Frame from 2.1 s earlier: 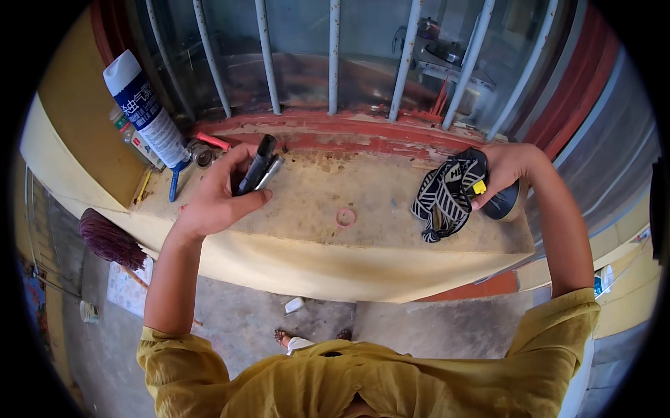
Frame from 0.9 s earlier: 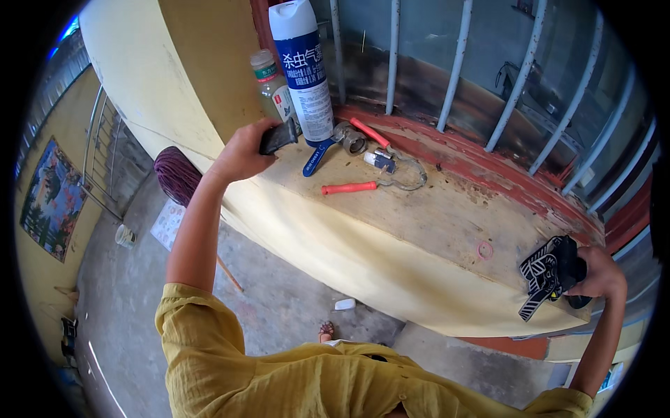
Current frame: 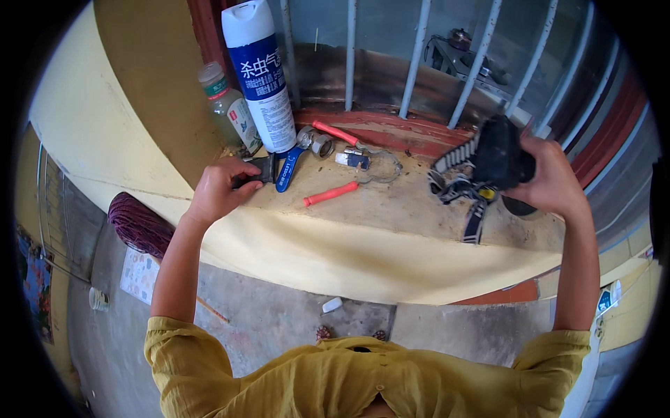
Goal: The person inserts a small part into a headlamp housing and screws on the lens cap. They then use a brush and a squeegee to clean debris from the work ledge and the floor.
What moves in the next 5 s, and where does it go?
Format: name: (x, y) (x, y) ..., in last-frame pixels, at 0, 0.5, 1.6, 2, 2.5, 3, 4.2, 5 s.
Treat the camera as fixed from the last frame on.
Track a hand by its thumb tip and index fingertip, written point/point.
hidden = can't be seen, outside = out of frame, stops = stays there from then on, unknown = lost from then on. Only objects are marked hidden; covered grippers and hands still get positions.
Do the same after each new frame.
black and gold headlamp with strap: (496, 167) (348, 203) (222, 250) (261, 347) outside outside hidden hidden
thin wooden stick: hidden (559, 213) (528, 186) (538, 248) outside outside hidden hidden
flat black case with pen: (261, 169) (247, 175) (247, 175) (247, 175) hidden hidden hidden hidden
left hand: (256, 187)/(253, 171) (359, 236)/(340, 153) (224, 269)/(206, 248) (280, 356)/(276, 332) outside outside unknown
right hand: (508, 188)/(515, 161) (378, 215)/(380, 199) (540, 195)/(537, 190) (541, 228)/(540, 212) (230, 369)/(223, 355) (144, 408)/(143, 405) (94, 396)/(96, 395) unknown

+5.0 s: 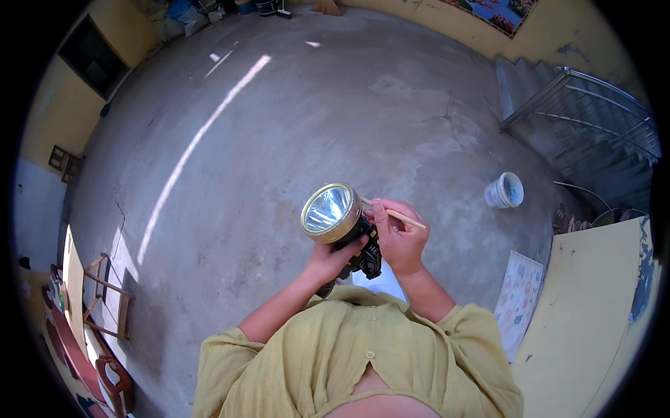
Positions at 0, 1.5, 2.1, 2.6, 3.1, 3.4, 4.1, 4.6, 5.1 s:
black and gold headlamp with strap: (341, 228) (320, 2) outside outside outside outside outside outside outside
thin wooden stick: (395, 213) outside outside outside outside outside outside outside hidden
left hand: (362, 237)/(356, 225) (328, 4)/(323, 3) outside outside outside outside outside outside outside
right hand: (380, 205)/(380, 201) outside outside outside outside outside outside outside outside

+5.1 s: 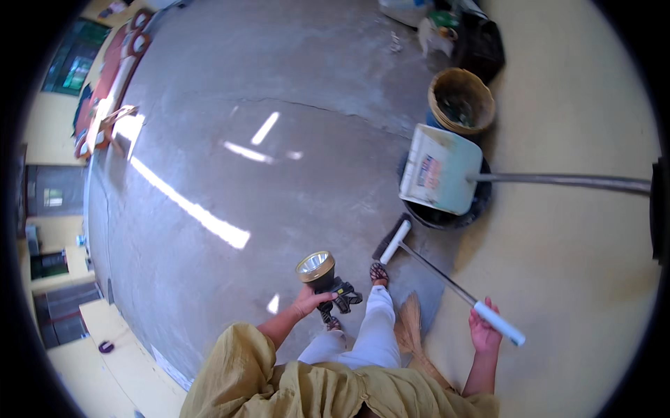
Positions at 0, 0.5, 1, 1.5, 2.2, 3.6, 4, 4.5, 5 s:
black and gold headlamp with strap: (326, 280) (244, 302) (177, 311) (152, 311) (115, 288) (104, 302) (106, 307) (101, 304) (101, 312)
white broom with metal handle: (394, 240) (392, 244) (294, 212) (192, 215) (180, 217) (102, 258) (114, 266) (106, 267) (103, 291)
left hand: (335, 296)/(332, 279) (249, 299)/(253, 297) (174, 308)/(179, 306) (149, 307)/(153, 307) (114, 285)/(117, 286) (103, 299)/(105, 300) (105, 305)/(107, 305) (99, 303)/(101, 303) (100, 310)/(102, 310)
right hand: (491, 311)/(490, 301) (391, 264)/(387, 256) (214, 210)/(219, 205) (146, 228)/(147, 225) (135, 219)/(135, 216) (68, 246)/(68, 244) (80, 256)/(82, 257) (73, 260)/(76, 261) (71, 272)/(73, 273)

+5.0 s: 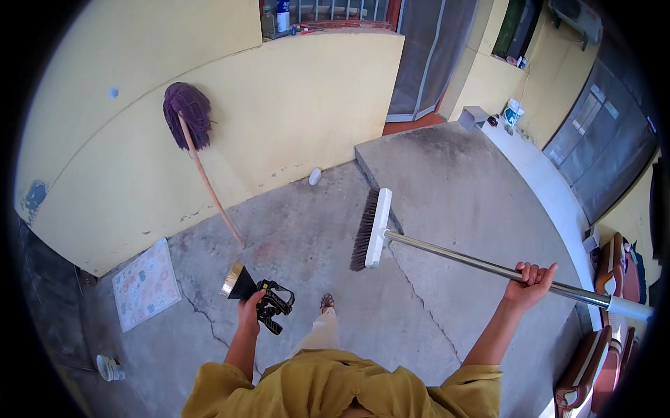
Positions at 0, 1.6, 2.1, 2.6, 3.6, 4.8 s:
black and gold headlamp with strap: (254, 292) (315, 55) (313, 58) (302, 73) (287, 101) (305, 66)
white broom with metal handle: (374, 229) (332, 59) (334, 26) (341, 41) (334, 41) (351, 41)
left hand: (262, 293)/(262, 292) (328, 58)/(322, 51) (327, 59)/(314, 55) (316, 72)/(301, 69) (299, 96)/(279, 101) (320, 68)/(306, 65)
right hand: (559, 266)/(541, 284) outside outside outside outside outside

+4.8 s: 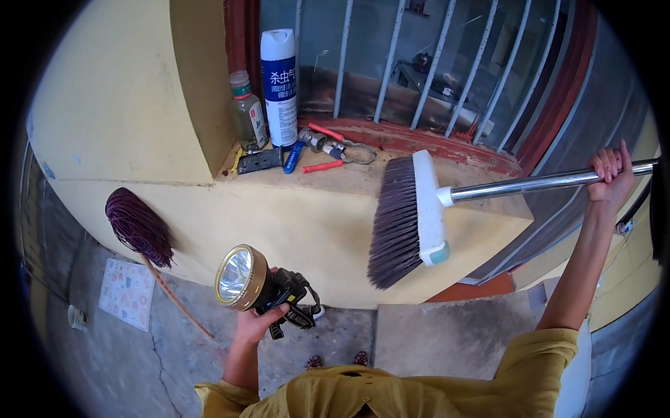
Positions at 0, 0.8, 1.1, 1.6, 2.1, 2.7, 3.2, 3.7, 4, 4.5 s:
black and gold headlamp with strap: (263, 286) (313, 293) (311, 281) (314, 252) (310, 255) (279, 268) (304, 257) (316, 254) (322, 255) (309, 263)
white broom with metal handle: (419, 212) (434, 185) (428, 175) (435, 186) (464, 170) (379, 160) (459, 171) (448, 176) (477, 184) (409, 187)
left hand: (288, 308)/(274, 274) (340, 311)/(318, 278) (338, 300)/(318, 268) (336, 271)/(323, 241) (332, 277)/(319, 243) (303, 284)/(288, 255) (327, 279)/(315, 246) (335, 275)/(328, 245) (342, 278)/(334, 245) (330, 285)/(320, 252)
right hand: (620, 140)/(620, 168) (590, 120)/(592, 140) (611, 129)/(612, 152) (591, 136)/(593, 151) (638, 155)/(638, 178) (543, 56)/(551, 79) (637, 123)/(638, 146) (608, 134)/(608, 156) (641, 169)/(639, 191) (576, 116)/(580, 138)

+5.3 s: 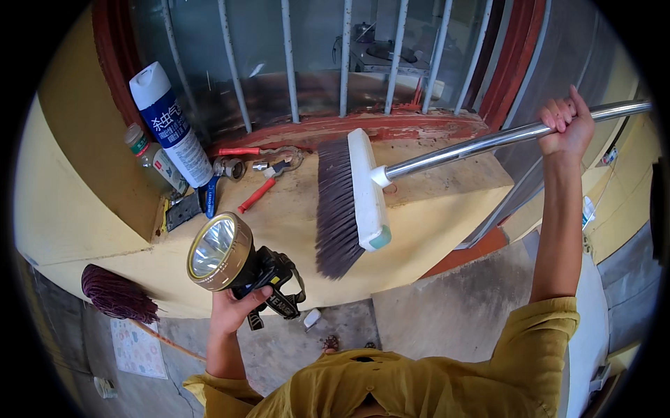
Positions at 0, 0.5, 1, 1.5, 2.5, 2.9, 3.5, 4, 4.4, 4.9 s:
black and gold headlamp with strap: (244, 264) (284, 167) (315, 158) stops
white broom with metal handle: (358, 194) (456, 172) (481, 103) (502, 124) (460, 138) (501, 116) (466, 158) (504, 145) (446, 141) (469, 148)
left hand: (270, 291)/(252, 253) (276, 184)/(273, 144) (305, 178)/(303, 144) (314, 181)/(306, 157) (390, 197)/(393, 185) (388, 209)/(394, 199) (375, 266)/(384, 259) (337, 302)/(343, 296) stops
right hand: (570, 88)/(577, 116) (626, 161)/(625, 181) (648, 199)/(642, 211) unknown

